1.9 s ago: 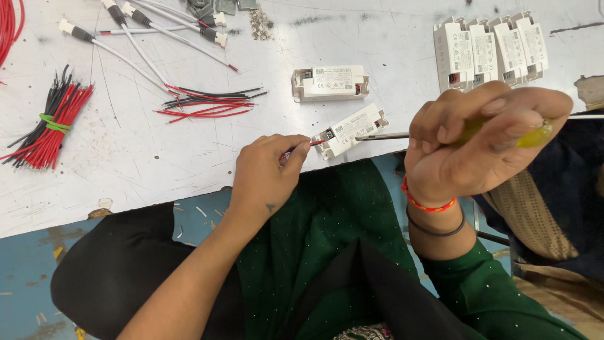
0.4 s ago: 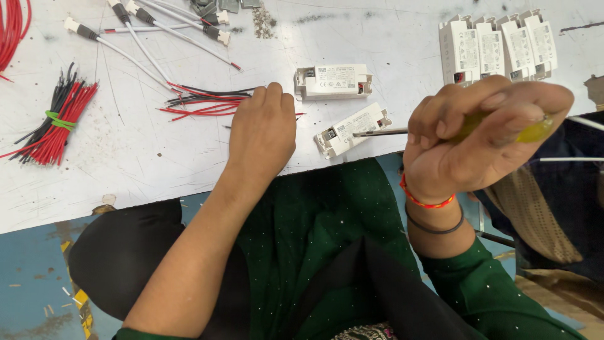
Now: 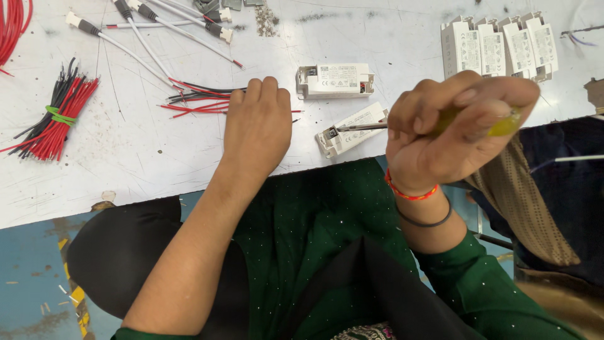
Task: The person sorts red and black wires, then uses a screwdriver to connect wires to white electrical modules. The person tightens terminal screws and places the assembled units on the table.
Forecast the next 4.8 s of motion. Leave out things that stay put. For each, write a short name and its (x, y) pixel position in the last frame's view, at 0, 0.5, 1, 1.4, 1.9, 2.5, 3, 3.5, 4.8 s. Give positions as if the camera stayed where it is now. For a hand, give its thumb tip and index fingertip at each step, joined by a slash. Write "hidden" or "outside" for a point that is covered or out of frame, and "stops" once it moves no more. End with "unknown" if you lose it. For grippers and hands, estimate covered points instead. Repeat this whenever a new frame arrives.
yellow-handled screwdriver: (434, 123) (414, 122) (413, 118) (412, 115) (413, 114) (417, 118) (409, 117) (444, 125) (422, 52)
short red wire: (283, 112) (287, 111) (295, 128) (301, 134) hidden hidden hidden (284, 141) (284, 141)
left hand: (278, 111)/(277, 109) (298, 119)/(299, 110) (304, 128)/(308, 122) (316, 135)/(311, 129) (320, 141)/(317, 135) (317, 140)/(321, 133) (323, 140)/(318, 135) (245, 91)/(244, 93) (298, 101)/(292, 100)
right hand: (495, 117)/(466, 102) (469, 109)/(449, 95) (466, 103)/(446, 94) (463, 96)/(452, 83) (461, 98)/(449, 82) (463, 98)/(441, 93) (452, 98)/(435, 83) (519, 115)/(481, 98) (499, 33)/(455, 10)

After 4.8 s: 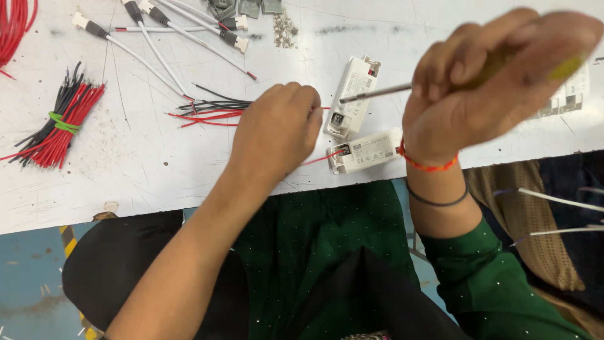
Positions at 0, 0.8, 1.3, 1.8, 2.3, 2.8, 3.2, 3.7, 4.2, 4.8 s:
yellow-handled screwdriver: (462, 80) (492, 86) (470, 94) (411, 80) (398, 74) (401, 74) (459, 75) (456, 83) (467, 99) (476, 102)
white electrical module: (353, 97) (353, 96) (347, 102) (343, 102) stops
short red wire: (307, 109) (320, 124) (295, 110) hidden hidden hidden (275, 111) stops
left hand: (316, 112)/(310, 111) (331, 134)/(325, 125) (308, 113)/(296, 114) (305, 115)/(295, 117) (302, 121)/(300, 118) (307, 120)/(309, 114) (232, 84)/(235, 78) (235, 74)/(234, 74) (305, 114)/(297, 110) (232, 90)/(229, 87)
right hand: (555, 73)/(505, 40) (598, 69)/(530, 71) (566, 91)/(521, 57) (482, 66)/(438, 46) (463, 58)/(420, 41) (448, 59)/(414, 47) (566, 57)/(511, 25) (548, 69)/(493, 46) (561, 94)/(498, 66) (587, 96)/(532, 71)

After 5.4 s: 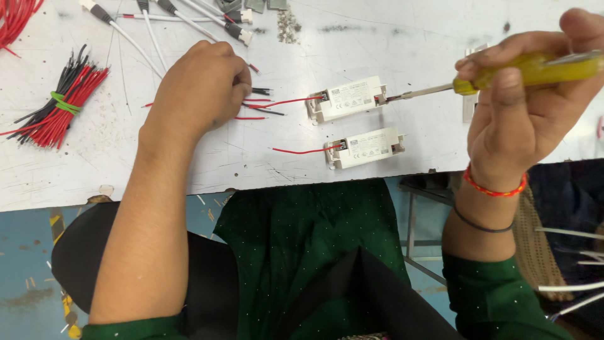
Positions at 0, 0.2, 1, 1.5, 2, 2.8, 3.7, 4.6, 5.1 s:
yellow-handled screwdriver: (481, 82) (487, 92) (518, 93) (440, 79) (428, 78) (430, 83) (472, 70) (447, 154) (443, 160)
white electrical module: (346, 99) (351, 97) (362, 95) (360, 96) (372, 87) stops
short black wire: hidden hidden hidden (309, 97) (317, 92) hidden (294, 93) stops
left hand: (241, 90)/(240, 89) (238, 83)/(238, 81) (256, 27)/(265, 19) (315, 107)/(317, 105) (314, 116)/(321, 110) (318, 113)/(328, 106) (236, 64)/(237, 58) (333, 159)/(330, 154) (326, 161)/(327, 157)
right hand: (512, 81)/(553, 42) (519, 90)/(568, 51) (523, 93)/(565, 73) (435, 82)/(473, 39) (417, 82)/(448, 41) (411, 91)/(442, 56) (487, 69)/(520, 31) (447, 157)/(472, 129) (433, 162)/(462, 135)

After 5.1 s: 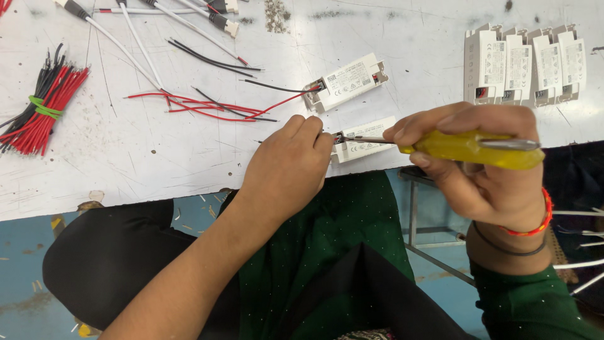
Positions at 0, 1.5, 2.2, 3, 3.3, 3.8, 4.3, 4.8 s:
yellow-handled screwdriver: (434, 145) (414, 116) (438, 57) outside stops
white electrical module: (365, 140) (360, 132) (374, 107) (369, 103) (367, 104) (365, 115) (360, 116) (364, 122)
short red wire: (302, 151) (302, 151) (302, 151) (318, 128) (322, 122) hidden hidden hidden
short black wire: (297, 141) hidden (306, 141) (319, 124) (322, 119) hidden hidden hidden
grey plastic terminal cover: hidden hidden hidden outside outside (348, 110) (334, 116) (335, 123)
left hand: (317, 154)/(317, 150) (314, 136)/(306, 139) (242, 73)/(234, 68) (327, 125)/(333, 121) (331, 124)/(323, 120) (331, 119)/(324, 119) stops
right hand: (425, 149)/(451, 118) (371, 154)/(373, 111) (393, 106)/(390, 44) outside outside (358, 125)/(350, 108) (351, 126)/(349, 116) (358, 139)/(349, 118)

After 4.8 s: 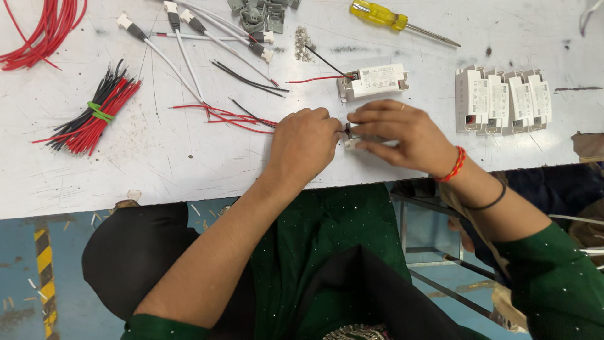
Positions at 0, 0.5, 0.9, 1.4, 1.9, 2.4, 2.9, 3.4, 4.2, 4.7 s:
white electrical module: (370, 134) (369, 143) (369, 147) (393, 135) (397, 175) (368, 149) (546, 43) (519, 29) stops
white electrical module: (373, 82) (373, 82) (373, 82) (373, 82) (373, 82) (373, 82) (373, 82) (372, 79) (367, 119) (362, 123)
short red wire: hidden hidden (344, 155) (381, 105) (457, 124) (400, 76) outside outside stops
short red wire: (316, 78) (316, 78) (316, 78) (316, 78) (316, 78) (316, 78) (316, 78) (332, 106) (353, 143) (344, 138)
short black wire: (327, 63) (327, 63) (327, 63) (327, 63) (327, 63) (327, 63) (327, 63) hidden hidden (333, 133)
short black wire: hidden hidden hidden (366, 103) (429, 120) (471, 44) outside outside stops
grey plastic terminal cover: (348, 130) (366, 151) (369, 153) (386, 137) hidden hidden hidden (495, 3) stops
left hand: (340, 135)/(337, 132) (362, 158)/(350, 138) (357, 159)/(359, 136) (381, 158)/(357, 112) (381, 185)/(376, 131) (359, 168)/(343, 104) (360, 117)/(363, 84) (361, 128)/(365, 116) (339, 153)/(342, 148) (334, 144)/(337, 141)
right hand: (364, 150)/(356, 131) (365, 165)/(372, 131) (370, 159)/(372, 133) (384, 150)/(392, 121) (472, 117)/(403, 143) (384, 123)/(368, 103) (526, 41)/(541, 7) (381, 14)/outside (387, 123)/(376, 103) (359, 145)/(359, 123)

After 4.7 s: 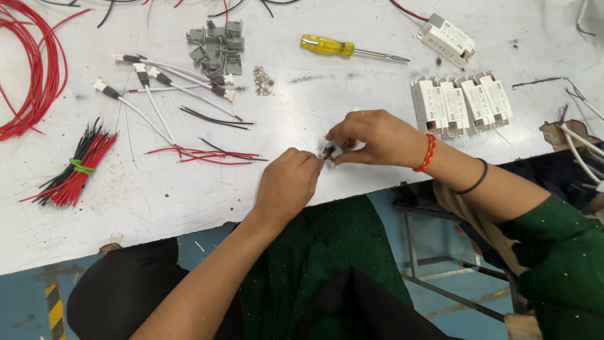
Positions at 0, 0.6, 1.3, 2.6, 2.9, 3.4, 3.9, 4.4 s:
white electrical module: (343, 144) (349, 155) (332, 167) (361, 164) (436, 67) (448, 55) (453, 72) hidden
short red wire: (320, 159) (318, 166) (316, 175) (398, 104) outside (420, 14) (425, 38) hidden
short black wire: (319, 156) hidden hidden (368, 99) outside (410, 4) hidden hidden
grey plastic terminal cover: (332, 144) (332, 157) (335, 174) hidden (426, 50) (436, 26) hidden hidden
left hand: (317, 166)/(320, 163) (319, 166)/(320, 163) (335, 180)/(327, 156) (350, 184)/(338, 149) (367, 203)/(364, 152) (275, 217)/(266, 191) (248, 339)/(228, 315) outside
right hand: (340, 164)/(337, 143) (350, 169)/(339, 158) (340, 184)/(337, 150) (394, 132)/(366, 124) (405, 70)/(441, 43) (459, 16)/outside (259, 123)/(263, 131) (240, 124)/(262, 134)

